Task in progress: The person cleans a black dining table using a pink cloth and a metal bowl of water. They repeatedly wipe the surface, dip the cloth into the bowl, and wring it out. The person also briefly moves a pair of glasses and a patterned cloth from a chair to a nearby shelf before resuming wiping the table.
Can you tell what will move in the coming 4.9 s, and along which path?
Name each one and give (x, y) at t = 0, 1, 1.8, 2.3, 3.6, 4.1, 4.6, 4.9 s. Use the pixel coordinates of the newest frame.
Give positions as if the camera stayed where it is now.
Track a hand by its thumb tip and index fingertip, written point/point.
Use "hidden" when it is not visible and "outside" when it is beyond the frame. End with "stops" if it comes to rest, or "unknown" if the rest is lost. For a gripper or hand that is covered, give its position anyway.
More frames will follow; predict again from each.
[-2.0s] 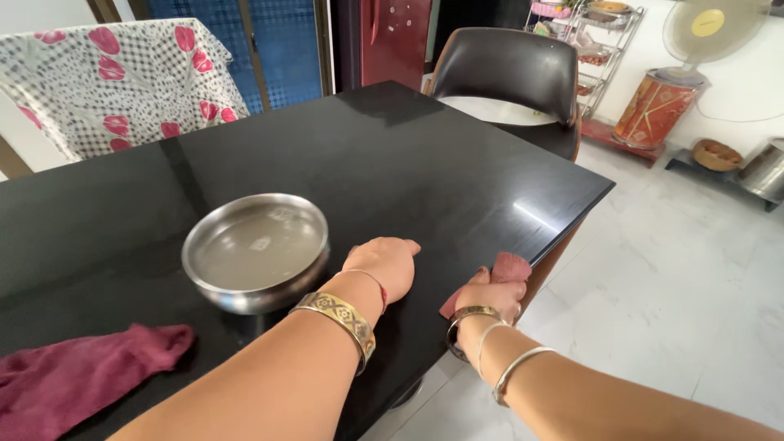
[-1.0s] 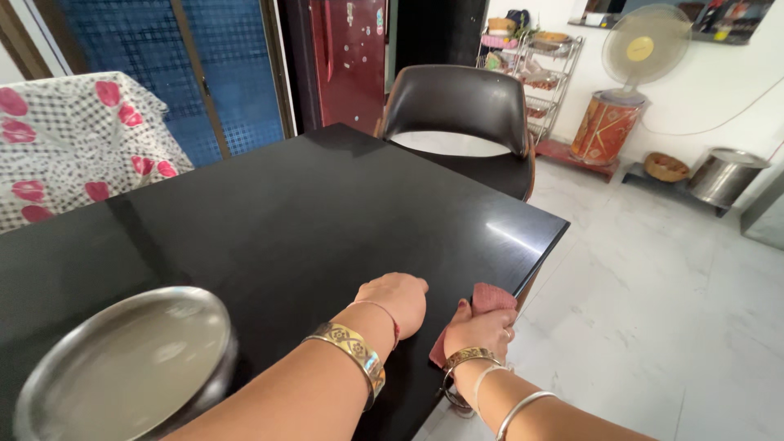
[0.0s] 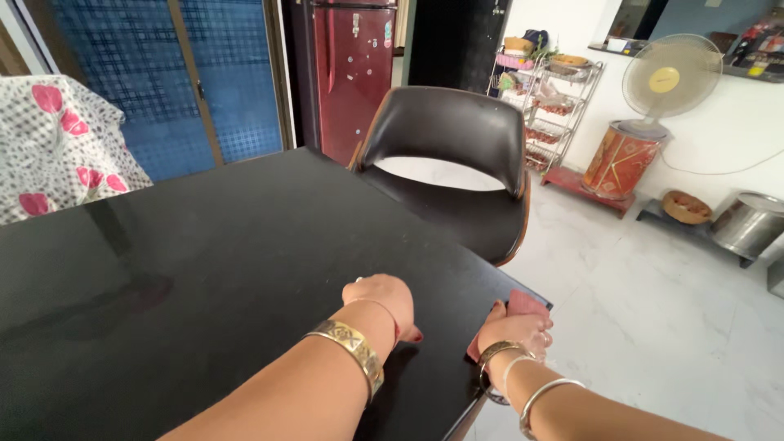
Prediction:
pink wiping cloth: (518, 312) (457, 260) (323, 179) (277, 162) (394, 295) (377, 246) (287, 186) (220, 174)
left hand: (425, 340)/(389, 320) (427, 242)/(389, 238) (331, 216)/(285, 189) (320, 219)/(270, 180) (388, 329)/(383, 314) (223, 335)/(186, 316) (143, 305)/(79, 305) (142, 310)/(84, 309)
right hand: (496, 307)/(543, 330) (457, 267)/(469, 270) (321, 183)/(338, 183) (276, 170)/(273, 162) (370, 339)/(354, 325) (338, 248)/(366, 232) (259, 195)/(278, 183) (181, 183)/(204, 173)

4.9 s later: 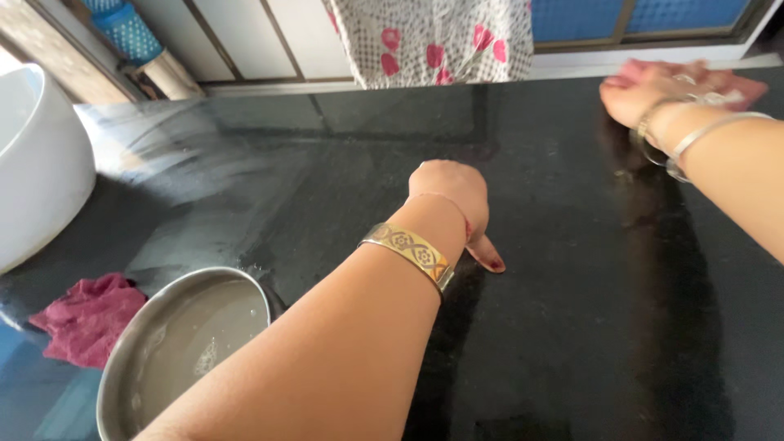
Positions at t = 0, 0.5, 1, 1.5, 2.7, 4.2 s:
pink wiping cloth: (680, 81) (455, 141) (691, 236) (499, 397) (338, 340) (363, 396)
steel bowl: (181, 345) (181, 345) (181, 345) (230, 411) (353, 267) (429, 358)
maroon cloth: (88, 318) (88, 318) (88, 318) (88, 318) (88, 318) (137, 304)
left hand: (501, 276)/(452, 228) (487, 267)/(437, 211) (409, 256)/(449, 232) (295, 260)/(300, 257) (312, 228)/(314, 220) (170, 275)/(178, 258)
right hand: (613, 82)/(653, 70) (443, 173)/(428, 155) (635, 251)/(638, 213) outside/(457, 366) (355, 378)/(341, 330) outside/(355, 390)

